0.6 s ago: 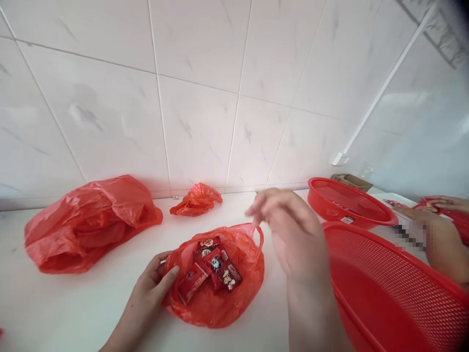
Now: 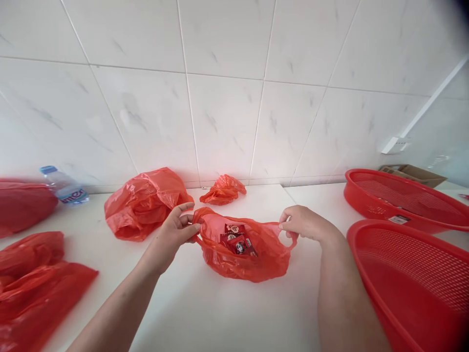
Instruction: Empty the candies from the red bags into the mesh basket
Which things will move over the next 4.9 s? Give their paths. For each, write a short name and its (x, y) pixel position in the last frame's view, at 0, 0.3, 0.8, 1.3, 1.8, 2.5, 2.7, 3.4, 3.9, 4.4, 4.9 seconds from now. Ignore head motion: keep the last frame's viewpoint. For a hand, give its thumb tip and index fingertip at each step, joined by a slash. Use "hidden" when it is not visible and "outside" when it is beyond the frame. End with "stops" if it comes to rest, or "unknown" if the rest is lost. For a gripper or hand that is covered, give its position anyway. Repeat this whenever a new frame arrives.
red plastic bag: (242, 249) (237, 225) (225, 242) (225, 232) (225, 224) (218, 245) (221, 254) (230, 251) (228, 254) (229, 258) (233, 257)
left hand: (203, 221)/(198, 205) (173, 190)/(161, 169) (166, 194)/(149, 162) unknown
right hand: (280, 226)/(283, 224) (314, 180)/(313, 170) (287, 209)/(284, 168) (277, 264)/(236, 202) (255, 191)/(245, 190) (225, 223)/(220, 211) (214, 242)/(210, 219) (227, 217)/(227, 222) (229, 237)/(223, 225) (231, 230)/(226, 229) (234, 240)/(224, 224)

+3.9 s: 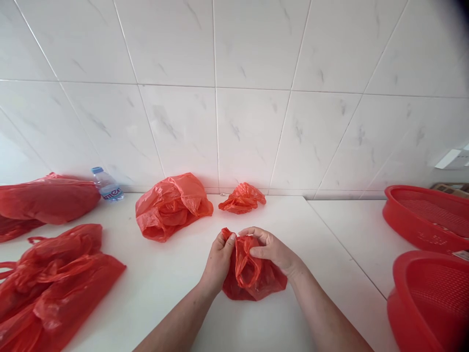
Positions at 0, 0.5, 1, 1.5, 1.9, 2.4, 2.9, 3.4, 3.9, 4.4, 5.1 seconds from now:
red plastic bag: (251, 271) (250, 274) (255, 274) (255, 272) (257, 273) (269, 284) (270, 289) (266, 259) (266, 273) (255, 274) (252, 275)
left hand: (236, 235)/(236, 244) (251, 245)/(244, 251) (247, 248)/(241, 252) (248, 253)/(243, 255) (242, 254)/(241, 253) (257, 276)/(263, 286) (243, 262)/(251, 267) (259, 282)/(273, 293) (240, 261)/(253, 239) (240, 244)/(238, 244) (241, 257)/(243, 237)
right hand: (250, 250)/(243, 236) (250, 242)/(244, 240) (254, 254)/(244, 235) (260, 244)/(245, 234) (258, 240)/(251, 238) (276, 225)/(274, 222) (271, 260)/(259, 253) (274, 227)/(271, 226) (263, 256)/(248, 230) (261, 244)/(254, 239) (253, 238)/(255, 235)

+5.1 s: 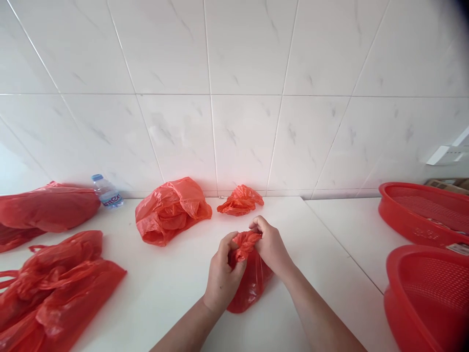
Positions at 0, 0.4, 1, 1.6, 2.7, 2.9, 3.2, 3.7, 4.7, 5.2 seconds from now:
red plastic bag: (249, 274) (246, 276) (239, 271) (239, 270) (241, 279) (240, 280) (244, 283) (249, 278) (256, 277) (271, 274)
left hand: (239, 258)/(241, 238) (244, 248)/(248, 253) (233, 242)/(232, 231) (217, 230)/(223, 244) (231, 236)/(242, 244) (229, 235)/(238, 231) (241, 246)/(248, 246) (231, 253)/(246, 248) (306, 340)/(303, 305) (269, 289)/(262, 280)
right hand: (251, 238)/(252, 236) (256, 237)/(249, 229) (245, 242)/(248, 247) (273, 212)/(266, 238) (246, 232)/(235, 240) (240, 244)/(237, 235) (248, 244)/(245, 243) (248, 242)/(242, 239) (274, 224)/(271, 225) (270, 232)/(270, 228)

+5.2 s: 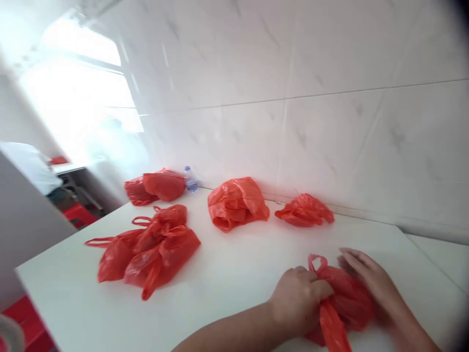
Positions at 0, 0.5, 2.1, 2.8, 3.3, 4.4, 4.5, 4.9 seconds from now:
red plastic bag: (341, 301) (205, 236) (186, 214) stops
red plastic bag: (306, 210) (306, 210) (347, 232) (325, 251) (313, 227) (324, 256) (325, 262) (321, 295)
small crumpled red plastic bag: hidden hidden (299, 226) (282, 203) stops
left hand: (336, 317)/(326, 303) (216, 226)/(214, 223) (293, 232)/(297, 228) (306, 247)/(314, 242) (292, 238)/(296, 236) unknown

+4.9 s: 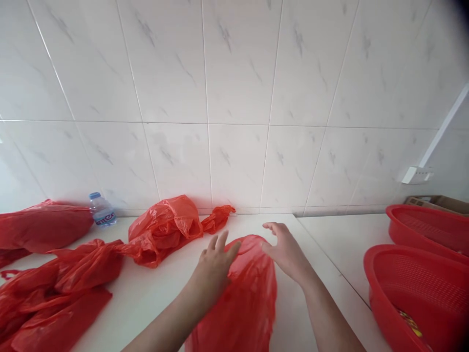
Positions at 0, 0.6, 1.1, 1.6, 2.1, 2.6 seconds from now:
red plastic bag: (240, 298) (236, 296) (241, 308) (262, 314) (261, 308) (256, 306)
left hand: (224, 278)/(244, 249) (186, 245)/(192, 224) (219, 303)/(231, 297) (247, 334)/(272, 319) (238, 293)/(255, 291) (219, 263)/(216, 264)
right hand: (266, 241)/(264, 231) (260, 323)/(246, 293) (274, 325)/(252, 309) (274, 301)/(262, 287) (278, 285)/(268, 262) (269, 297)/(254, 284)

